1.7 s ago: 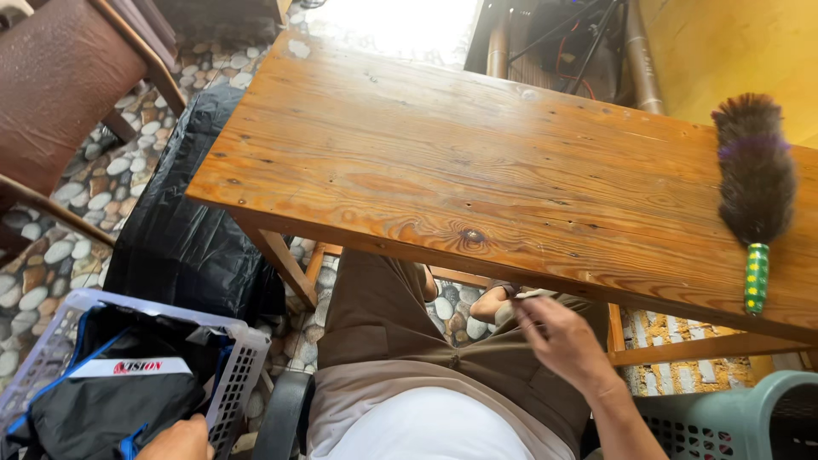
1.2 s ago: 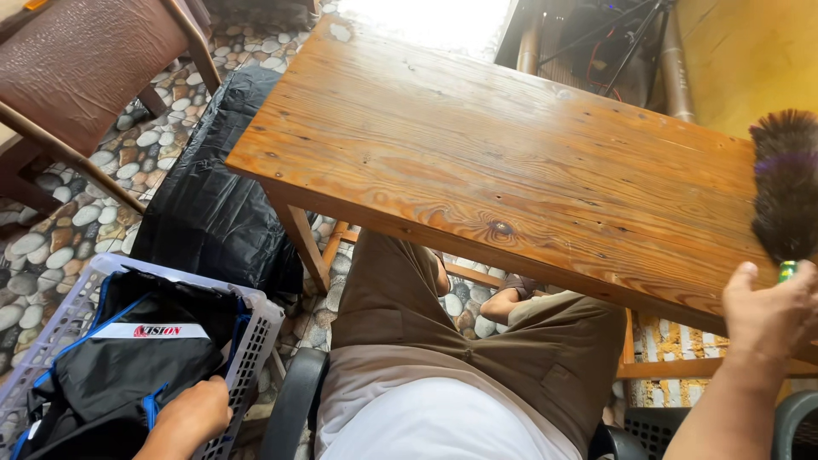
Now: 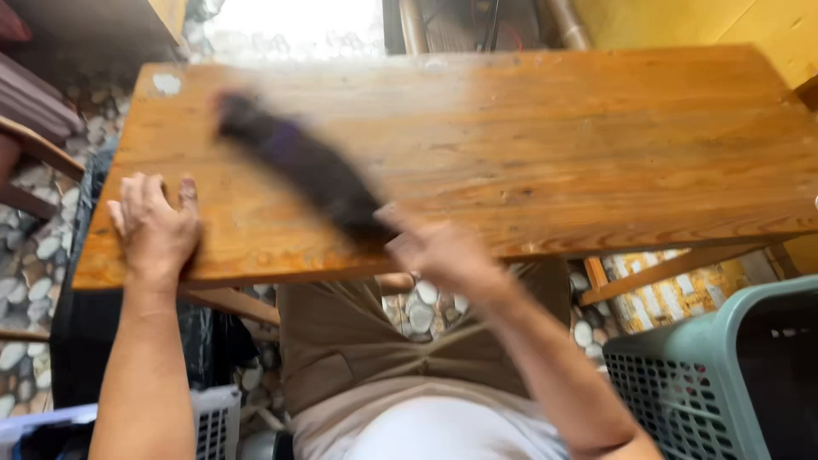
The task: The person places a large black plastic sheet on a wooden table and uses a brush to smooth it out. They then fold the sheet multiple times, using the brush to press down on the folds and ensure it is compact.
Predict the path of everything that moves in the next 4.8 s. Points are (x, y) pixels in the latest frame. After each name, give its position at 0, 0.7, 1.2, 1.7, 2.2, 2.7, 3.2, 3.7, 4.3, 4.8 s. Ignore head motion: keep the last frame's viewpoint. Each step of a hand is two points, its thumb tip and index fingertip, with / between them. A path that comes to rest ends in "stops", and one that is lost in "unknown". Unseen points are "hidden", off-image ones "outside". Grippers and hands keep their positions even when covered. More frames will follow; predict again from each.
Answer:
feather duster with green handle: (313, 175) (321, 175) (785, 104) (732, 54) hidden hidden hidden hidden hidden hidden
black plastic sheet with blue trim: (89, 275) (89, 275) (89, 275) (89, 275) (89, 275) (89, 275) (105, 258) (104, 244) (105, 244) (77, 248)
left hand: (187, 180)/(168, 188) (152, 187)/(109, 188) (171, 202)/(128, 196) (162, 209)/(122, 201) (124, 276)/(125, 279) (140, 296)/(138, 295) (102, 328)/(66, 350) (102, 334)/(83, 371) (105, 329)/(99, 344) (76, 313)/(73, 332)
right hand: (393, 244)/(380, 213) (416, 246)/(396, 212) (800, 192)/(815, 189) (701, 133)/(737, 113) (307, 256)/(292, 216) (269, 276)/(256, 233) (192, 344)/(185, 343) (186, 355)/(203, 343) (201, 337)/(233, 330) (130, 313)/(164, 307)

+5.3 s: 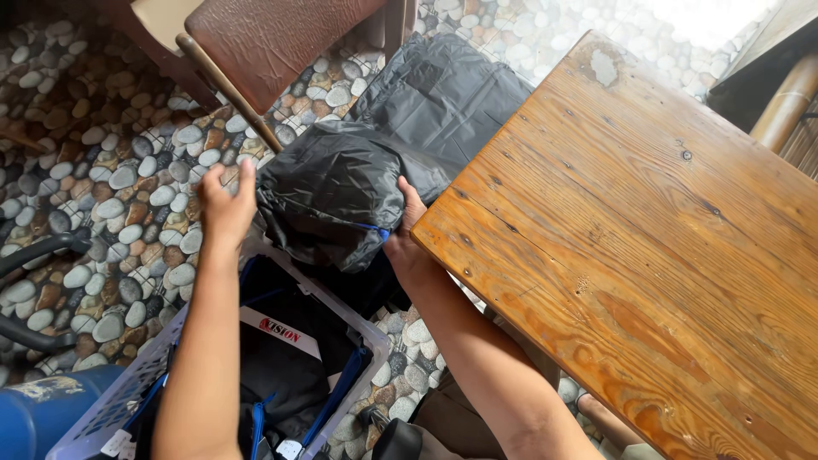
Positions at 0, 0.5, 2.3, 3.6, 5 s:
black plastic sheet with blue trim: (371, 166) (365, 180) (353, 224) outside (803, 337)
left hand: (251, 162)/(224, 170) (235, 236)/(297, 222) unknown
right hand: (396, 173)/(379, 177) (391, 187)/(371, 185) (649, 194)/(648, 175) outside outside

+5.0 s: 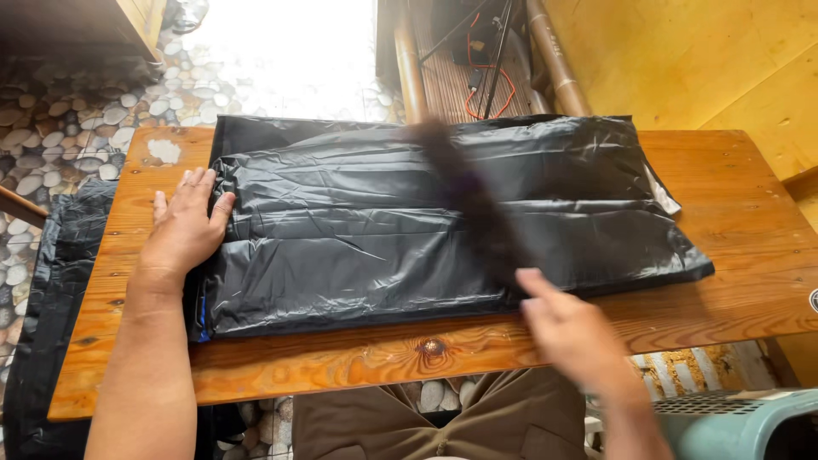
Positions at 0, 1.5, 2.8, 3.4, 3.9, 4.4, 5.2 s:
feather duster with green handle: (476, 217) (357, 278) (745, 170) (764, 192) (764, 192) (764, 192) (742, 188)
black plastic sheet with blue trim: (435, 224) (435, 224) (445, 232) (444, 231) (434, 245) (434, 118) (464, 227)
left hand: (230, 197)/(212, 172) (214, 173)/(199, 157) (247, 177)/(203, 161) (249, 163)/(242, 161) (235, 189)/(239, 180) unknown
right hand: (531, 307)/(523, 276) (438, 379)/(423, 333) (700, 177)/(728, 164) (628, 167)/(628, 163) (639, 187)/(632, 177) (789, 116)/(801, 114) (749, 258)/(758, 259)

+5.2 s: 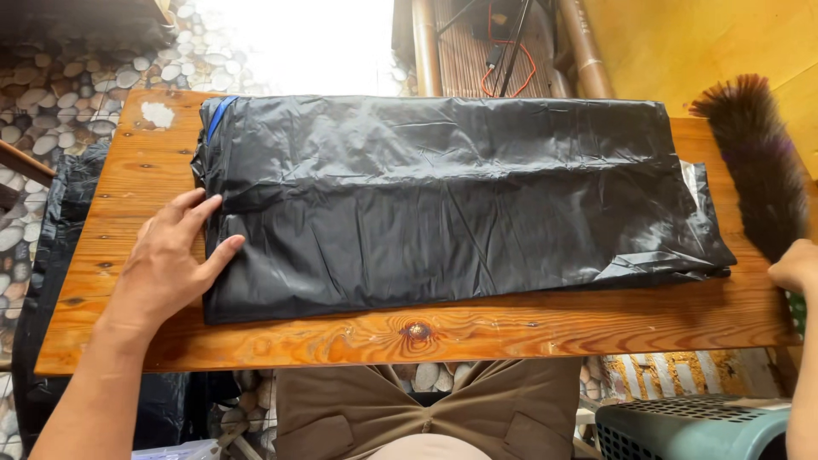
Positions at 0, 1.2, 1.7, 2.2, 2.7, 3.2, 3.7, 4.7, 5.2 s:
feather duster with green handle: (764, 181) (451, 222) (668, 227) (551, 202) (738, 174) (759, 173) (752, 184) stops
left hand: (237, 243)/(217, 199) (246, 194)/(231, 165) (253, 196)/(240, 166) (248, 196)/(235, 167) (251, 199)/(237, 167) (248, 310)/(253, 241) (222, 306)/(237, 276) (217, 268)/(223, 262) (197, 189)/(190, 215)
right hand: (764, 257)/(774, 259) (468, 329)/(467, 292) (601, 299)/(608, 276) (570, 286)/(564, 261) (743, 226)/(758, 213) (730, 226)/(769, 177) (614, 290)/(582, 244) (615, 265)/(581, 229) (562, 254)/(542, 238)

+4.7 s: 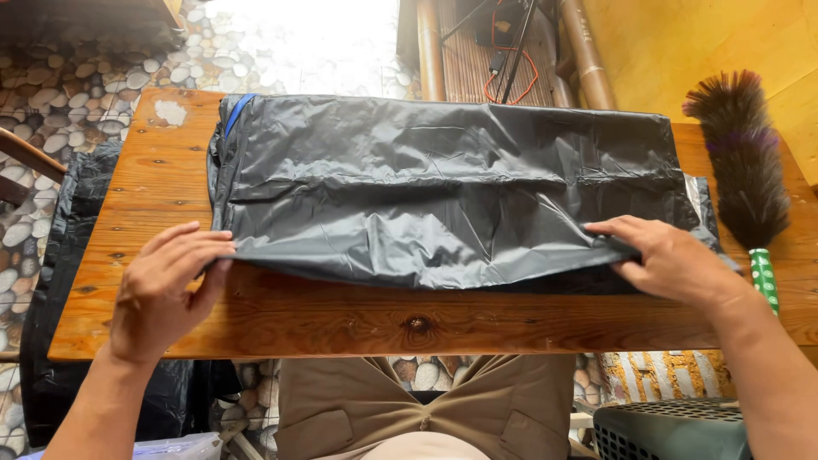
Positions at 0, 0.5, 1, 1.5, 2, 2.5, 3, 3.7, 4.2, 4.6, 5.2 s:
feather duster with green handle: (745, 176) (745, 176) (745, 176) (745, 176) (745, 176) (747, 194) (360, 197) (539, 241) (483, 249) (329, 284) (798, 211)
left hand: (229, 258)/(235, 253) (212, 182)/(203, 207) (238, 247)/(232, 191) (244, 183)/(243, 198) (257, 164)/(252, 183) (259, 164)/(247, 187) (260, 166)/(260, 179) (218, 267)/(262, 248) (255, 249)/(262, 234) (254, 256)/(255, 235) (251, 247)/(248, 218)
right hand: (616, 264)/(583, 229) (564, 252)/(544, 236) (583, 204)/(576, 203) (628, 177)/(635, 163) (719, 181)/(743, 165) (740, 268)/(753, 279) (503, 313)/(493, 252) (628, 271)/(637, 217) (569, 326)/(561, 273) (451, 372)/(429, 315) (769, 259)/(797, 256)

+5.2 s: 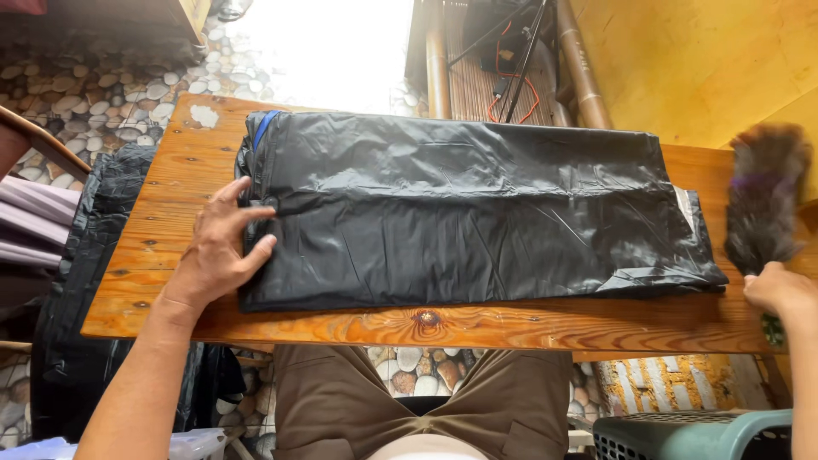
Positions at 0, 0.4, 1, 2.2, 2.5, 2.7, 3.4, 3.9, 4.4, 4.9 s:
feather duster with green handle: (763, 215) (755, 168) (771, 129) (771, 129) (771, 129) (771, 129) (771, 129) (771, 129) (759, 159) (334, 221)
black plastic sheet with blue trim: (467, 211) (467, 215) (461, 219) (456, 114) (458, 181) (468, 208) stops
left hand: (272, 239)/(270, 213) (275, 169)/(227, 158) (281, 155)/(279, 163) (223, 89)/(205, 46) (231, 166)/(245, 165) (231, 226)/(275, 210) (413, 183)/(401, 152) (295, 173)/(277, 143) (291, 163)/(260, 126) (288, 181)/(275, 149)
right hand: (751, 273)/(778, 271) (723, 207)/(755, 204) (644, 187)/(648, 189) (754, 157)/(734, 148) (714, 178)/(704, 178) (705, 216)/(677, 207) (456, 193)/(459, 164) (695, 198)/(738, 179) (742, 251)/(748, 263) (432, 327)/(404, 271)

